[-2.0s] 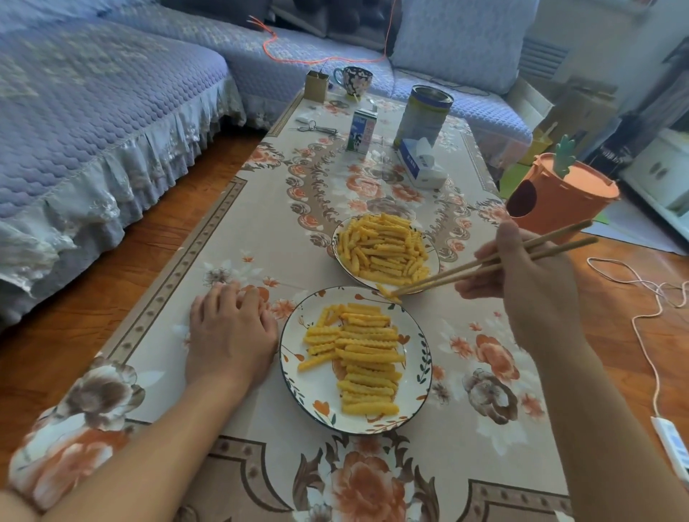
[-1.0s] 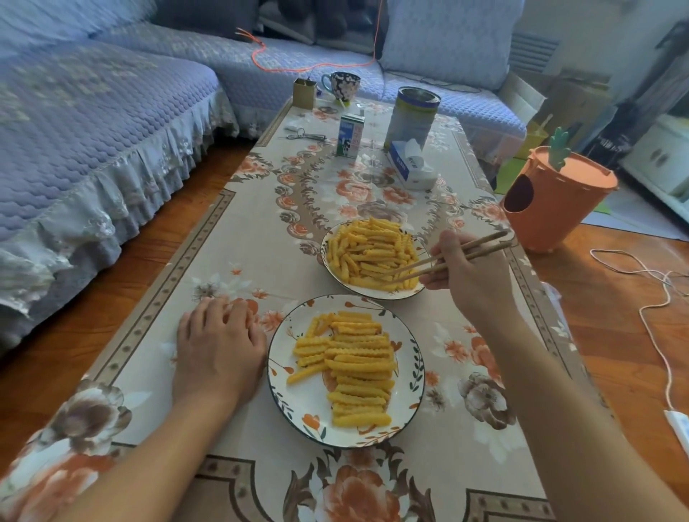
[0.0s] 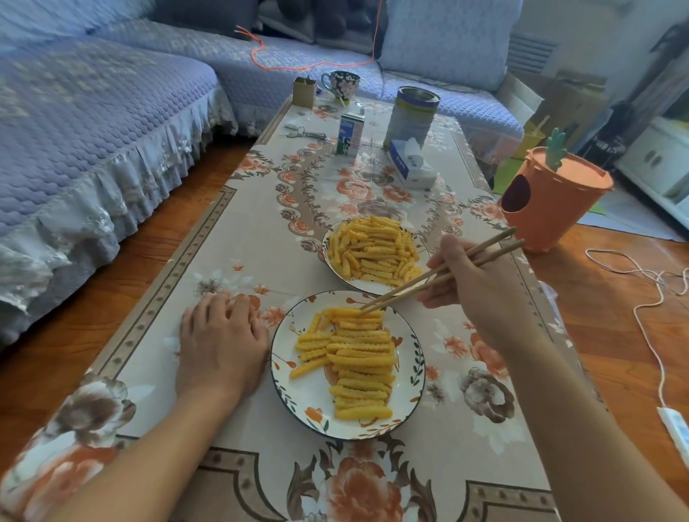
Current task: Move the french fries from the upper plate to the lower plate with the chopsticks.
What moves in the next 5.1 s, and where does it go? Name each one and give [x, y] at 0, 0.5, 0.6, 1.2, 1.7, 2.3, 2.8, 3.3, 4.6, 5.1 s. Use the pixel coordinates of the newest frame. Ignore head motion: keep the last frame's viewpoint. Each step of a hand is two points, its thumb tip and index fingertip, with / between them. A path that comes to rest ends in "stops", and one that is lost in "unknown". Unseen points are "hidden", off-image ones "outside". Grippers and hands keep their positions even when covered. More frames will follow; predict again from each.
pair of wooden chopsticks: [444, 273] [452, 253] [451, 254] [460, 252] [447, 285] [453, 258] [453, 256] [456, 259] [489, 374] [469, 264]
crinkle-cut french fry: hidden [387, 282] [387, 282] [386, 288] [358, 317] [359, 316] [359, 316] [359, 316] hidden hidden
crinkle-cut french fry: hidden hidden hidden hidden [377, 283] [377, 283] [377, 283] [381, 283] [363, 371] [362, 371]
right hand: [446, 235]/[430, 266] [448, 225]/[434, 247] [445, 227]/[433, 248] [471, 216]/[451, 245] [444, 252]/[434, 276] [452, 229]/[439, 252] [455, 226]/[440, 248] [458, 229]/[444, 251] [482, 349]/[475, 365] [466, 240]/[450, 255]

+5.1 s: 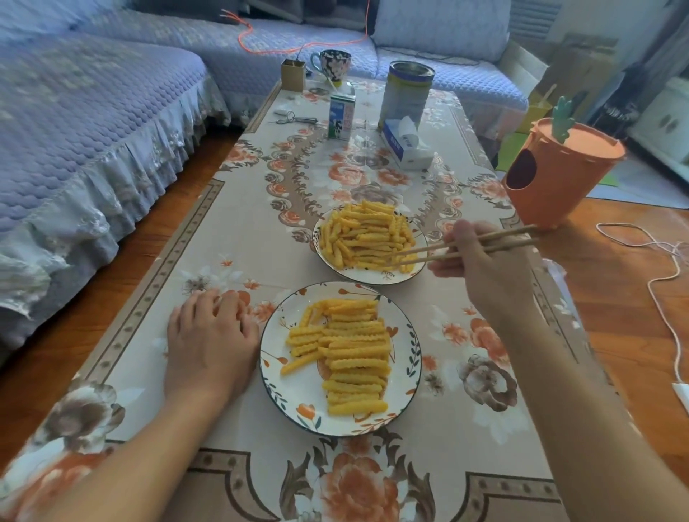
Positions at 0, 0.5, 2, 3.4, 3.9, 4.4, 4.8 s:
pair of wooden chopsticks: [463, 248] [490, 268] [500, 344] [433, 335] [440, 332] [416, 242] [443, 250]
crinkle-cut french fry: [377, 265] [358, 306] [360, 372] stops
crinkle-cut french fry: hidden hidden hidden hidden hidden [346, 253] [335, 273]
right hand: [459, 222]/[443, 239] [494, 227]/[470, 261] [510, 307]/[488, 329] [433, 294]/[412, 327] [431, 303]/[411, 322] [416, 213]/[401, 234] [450, 216]/[422, 247]

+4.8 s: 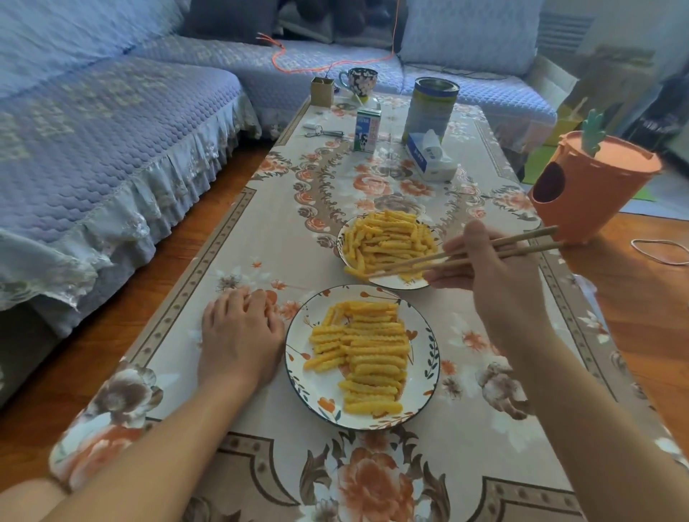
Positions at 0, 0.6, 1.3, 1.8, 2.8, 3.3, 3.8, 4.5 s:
pair of wooden chopsticks: [463, 256] [434, 341] [448, 321] [427, 336] [413, 317] [430, 328] [429, 343] [480, 252]
crinkle-cut french fry: [358, 274] [332, 379] [333, 377] [328, 372] [319, 374] [326, 383] [328, 382] [331, 381]
right hand: [470, 223]/[442, 253] [418, 312]/[410, 336] [444, 286]/[425, 315] [422, 303]/[409, 330] [409, 275]/[395, 314] [415, 302]/[406, 324] [422, 307]/[409, 337] [481, 224]/[464, 243]

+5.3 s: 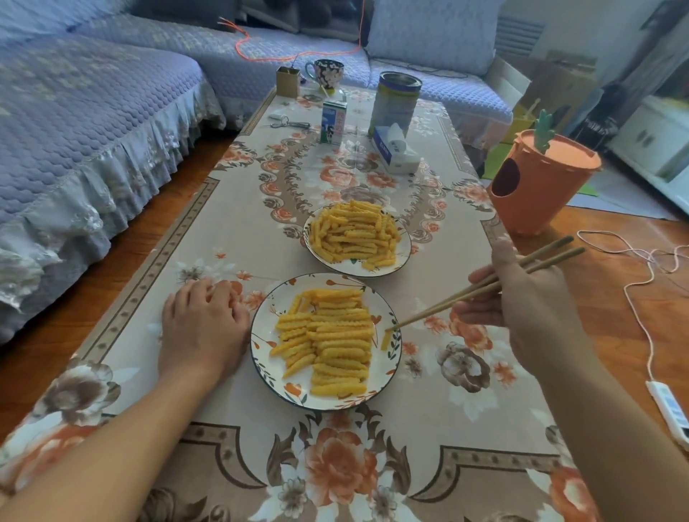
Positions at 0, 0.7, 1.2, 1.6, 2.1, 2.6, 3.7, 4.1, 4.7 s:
pair of wooden chopsticks: [484, 287] [448, 245] [488, 254] [491, 297] [447, 248] [472, 246] [448, 236] [484, 268] [490, 246]
short french fry: hidden [381, 262] [380, 287] [378, 332] [378, 332] [378, 332] [378, 332] [378, 332] hidden
short french fry: hidden hidden hidden [375, 264] [378, 260] [382, 269] [375, 313] stops
short french fry: hidden hidden hidden hidden hidden hidden [383, 263] [392, 324] [382, 338]
right hand: [498, 239]/[471, 279] [450, 217]/[437, 234] [503, 212]/[470, 247] [516, 253]/[482, 287] [451, 219]/[433, 240] [485, 209]/[457, 240] [451, 205]/[435, 231] [488, 221]/[467, 262] [498, 211]/[476, 234]

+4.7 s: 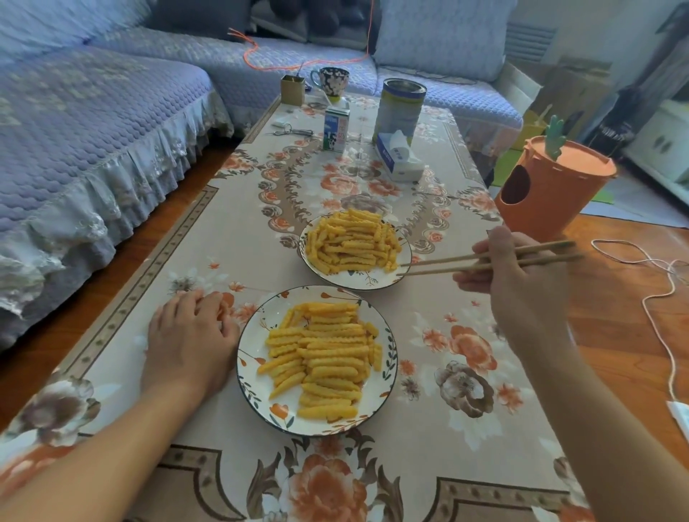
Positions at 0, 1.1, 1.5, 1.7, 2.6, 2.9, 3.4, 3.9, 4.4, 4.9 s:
pair of wooden chopsticks: [491, 260] [439, 238] [469, 248] [484, 291] [454, 246] [441, 246] [448, 246] [439, 245] [467, 289] [493, 271]
small french fry piece: hidden [390, 264] [373, 288] [378, 364] [366, 380] [366, 380] [366, 380] [366, 380] [366, 380] hidden
small french fry piece: hidden hidden [386, 272] [386, 272] [390, 271] [386, 270] [377, 272] [383, 276] [372, 338] hidden
right hand: [500, 223]/[476, 248] [441, 203]/[425, 230] [485, 202]/[460, 242] [486, 231]/[466, 281] [457, 211]/[444, 236] [448, 211]/[434, 235] [457, 210]/[441, 236] [446, 208]/[430, 236] [477, 240]/[455, 279] [496, 226]/[475, 257]

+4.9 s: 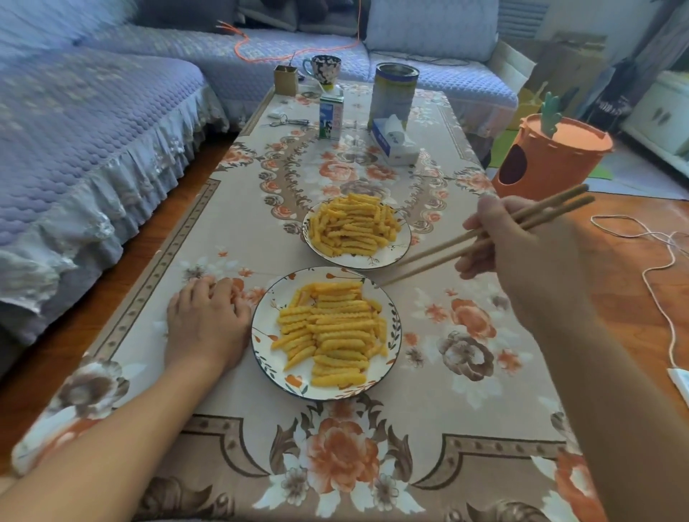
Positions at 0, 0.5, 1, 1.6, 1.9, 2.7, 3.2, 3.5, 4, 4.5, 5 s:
pair of wooden chopsticks: [484, 237] [394, 192] [377, 191] [404, 195] [397, 207] [411, 182] [409, 184] [427, 173] [378, 204] [425, 181] [411, 193]
crinkle-cut french fry: hidden [323, 220] [314, 217] [333, 271] [340, 286] stops
long curved french fry: hidden hidden hidden hidden hidden [349, 221] [357, 224] [352, 242] [342, 292] [343, 297] [343, 297]
left hand: [236, 301]/[228, 288] [228, 276]/[220, 270] [230, 273]/[221, 263] stops
right hand: [485, 194]/[467, 225] [396, 160]/[378, 190] [372, 159]/[361, 182] [388, 162]/[387, 196] [374, 186]/[382, 211] [398, 157]/[389, 181] [395, 158]/[388, 182] [423, 126]/[410, 171] [349, 185]/[361, 217] [414, 156]/[403, 183] [398, 166]/[394, 197]

